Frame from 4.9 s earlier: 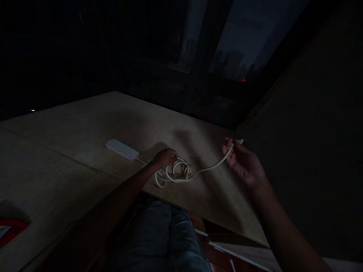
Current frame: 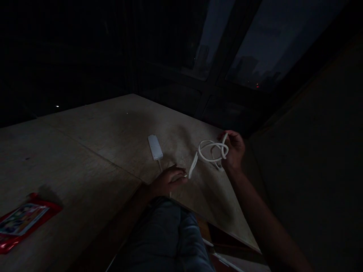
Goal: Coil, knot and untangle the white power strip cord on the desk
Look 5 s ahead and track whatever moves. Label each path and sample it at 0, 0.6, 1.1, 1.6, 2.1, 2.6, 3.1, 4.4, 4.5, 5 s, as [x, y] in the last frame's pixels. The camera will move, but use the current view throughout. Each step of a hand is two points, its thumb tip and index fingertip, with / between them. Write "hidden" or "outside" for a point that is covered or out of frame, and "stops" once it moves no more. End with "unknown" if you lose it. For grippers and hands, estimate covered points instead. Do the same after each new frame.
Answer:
white power strip with cord: [196, 159] [186, 152] [175, 154] [170, 150] [167, 149] [178, 150] [177, 156] [179, 166] [179, 166] [182, 167]
left hand: [185, 178]/[189, 174] [183, 191]/[189, 189] [183, 181]/[183, 184] [175, 160]/[177, 163] [168, 157]/[174, 161] [200, 163]/[201, 165] [201, 171]/[200, 174] [184, 175]/[178, 163] [182, 174]/[177, 164] [179, 179]/[180, 173]
right hand: [224, 135]/[224, 134] [204, 117]/[203, 116] [177, 137]/[176, 137] [185, 153]/[184, 149] [206, 168]/[207, 168] [208, 193]/[204, 194] [197, 148]/[195, 146] [176, 162]/[174, 156] [175, 164]/[172, 157] [199, 173]/[197, 173]

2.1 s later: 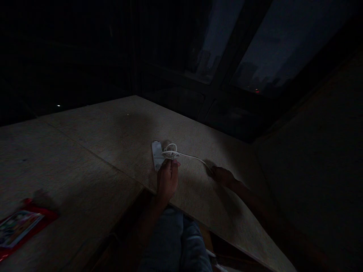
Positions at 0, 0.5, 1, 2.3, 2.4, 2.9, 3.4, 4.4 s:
white power strip with cord: [171, 153] [183, 155] [183, 162] [184, 171] [184, 172] [186, 172] [188, 170] [191, 172]
left hand: [173, 162]/[179, 166] [206, 169]/[206, 171] [207, 178]/[205, 180] [190, 182]/[183, 168] [187, 180]/[181, 169] [183, 185]/[184, 179] [188, 183]/[188, 182] [192, 181]/[196, 179]
right hand: [210, 173]/[211, 174] [216, 202]/[211, 203] [206, 154]/[203, 151] [181, 168]/[179, 160] [180, 170]/[176, 161] [204, 180]/[202, 179] [205, 176]/[207, 168] [208, 179]/[208, 170]

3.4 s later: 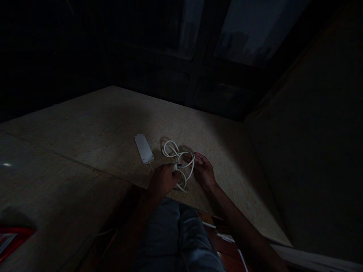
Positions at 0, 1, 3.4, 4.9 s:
white power strip with cord: [175, 160] [179, 161] [180, 165] [155, 140]
left hand: [176, 173]/[177, 171] [181, 170]/[184, 167] [150, 154]/[140, 144] [162, 158]/[161, 146]

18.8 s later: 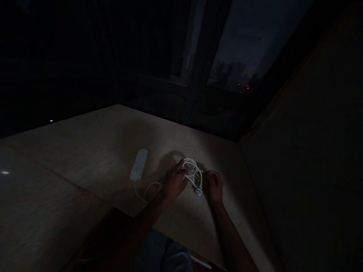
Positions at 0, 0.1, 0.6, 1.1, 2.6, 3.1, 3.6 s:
white power strip with cord: [185, 172] [187, 174] [177, 178] [175, 179] [189, 208] stops
left hand: [185, 178]/[187, 176] [186, 179]/[190, 175] [176, 192]/[173, 171] [171, 189]/[170, 177] [179, 209]/[180, 213] [180, 212]/[183, 211] [181, 216]/[183, 211]
right hand: [208, 174]/[206, 173] [206, 175]/[205, 171] [192, 192]/[203, 171] [197, 192]/[198, 183] [240, 229]/[241, 221] [238, 231]/[240, 216] [242, 230]/[242, 219]

